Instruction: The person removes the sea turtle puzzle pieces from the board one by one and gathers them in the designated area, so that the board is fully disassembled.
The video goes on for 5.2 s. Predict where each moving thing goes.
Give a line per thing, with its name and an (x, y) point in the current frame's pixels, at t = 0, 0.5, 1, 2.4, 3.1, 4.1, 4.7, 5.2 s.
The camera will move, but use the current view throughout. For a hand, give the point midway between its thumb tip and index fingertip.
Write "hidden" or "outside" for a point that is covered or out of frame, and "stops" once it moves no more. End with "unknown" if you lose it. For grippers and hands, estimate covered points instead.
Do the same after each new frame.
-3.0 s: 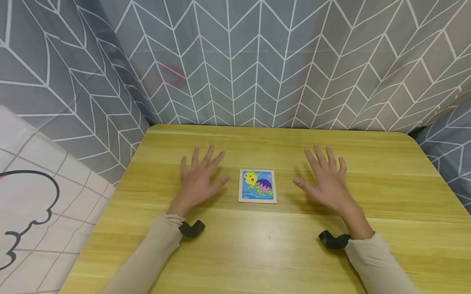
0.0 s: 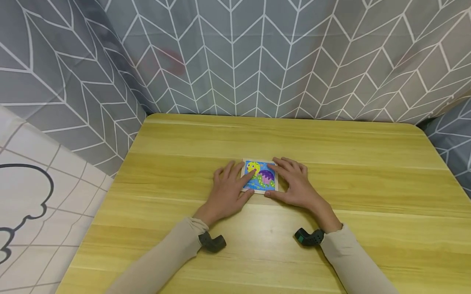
right hand: (265, 180) (265, 179) (265, 179) (257, 162) (252, 165) stops

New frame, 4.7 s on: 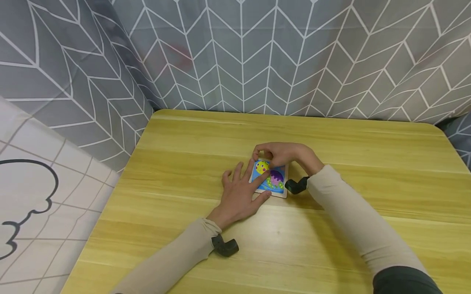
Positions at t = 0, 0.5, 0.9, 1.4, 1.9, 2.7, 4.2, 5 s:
yellow and blue turtle-face puzzle piece: (261, 165) (261, 165) (261, 165) (263, 165) (263, 165) (262, 166) (262, 165) (272, 156)
right hand: (261, 166) (262, 166) (263, 167) (265, 164) (263, 164) (260, 162) (261, 163) (273, 153)

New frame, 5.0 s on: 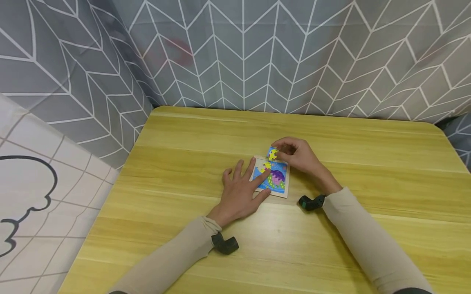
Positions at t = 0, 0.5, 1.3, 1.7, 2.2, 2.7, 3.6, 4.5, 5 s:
yellow and blue turtle-face puzzle piece: (272, 154) (295, 151) (298, 149) (298, 149) (298, 144) stops
right hand: (273, 151) (298, 149) (299, 145) (298, 146) (296, 145) (297, 142) (300, 140) (270, 161) (268, 163)

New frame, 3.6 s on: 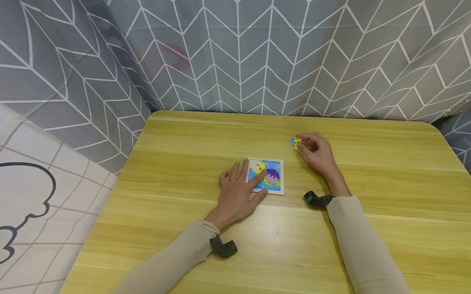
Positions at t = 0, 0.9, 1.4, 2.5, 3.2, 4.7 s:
right hand: (296, 141) (267, 163) (266, 164) stops

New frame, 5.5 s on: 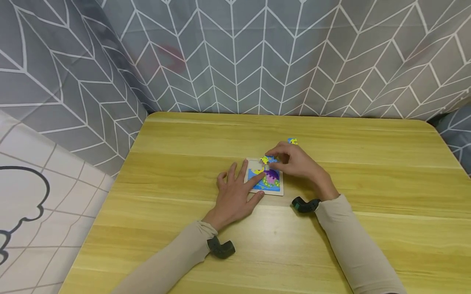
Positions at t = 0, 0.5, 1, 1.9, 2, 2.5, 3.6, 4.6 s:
blue puzzle piece with yellow patch: (267, 160) (293, 145) (307, 141) stops
right hand: (266, 162) (292, 145) (306, 141) (309, 141) stops

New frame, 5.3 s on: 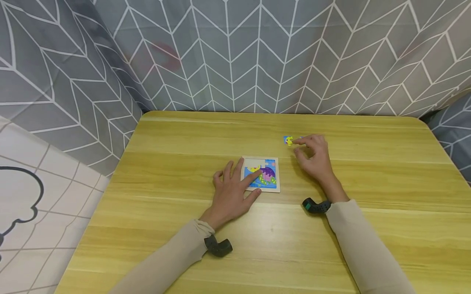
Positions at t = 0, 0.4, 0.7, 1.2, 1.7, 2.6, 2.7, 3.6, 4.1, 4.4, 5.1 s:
right hand: (294, 147) (279, 158) (269, 166) (267, 168) (268, 169) (268, 171) (268, 171) (267, 167) (265, 167) (265, 167) (265, 171)

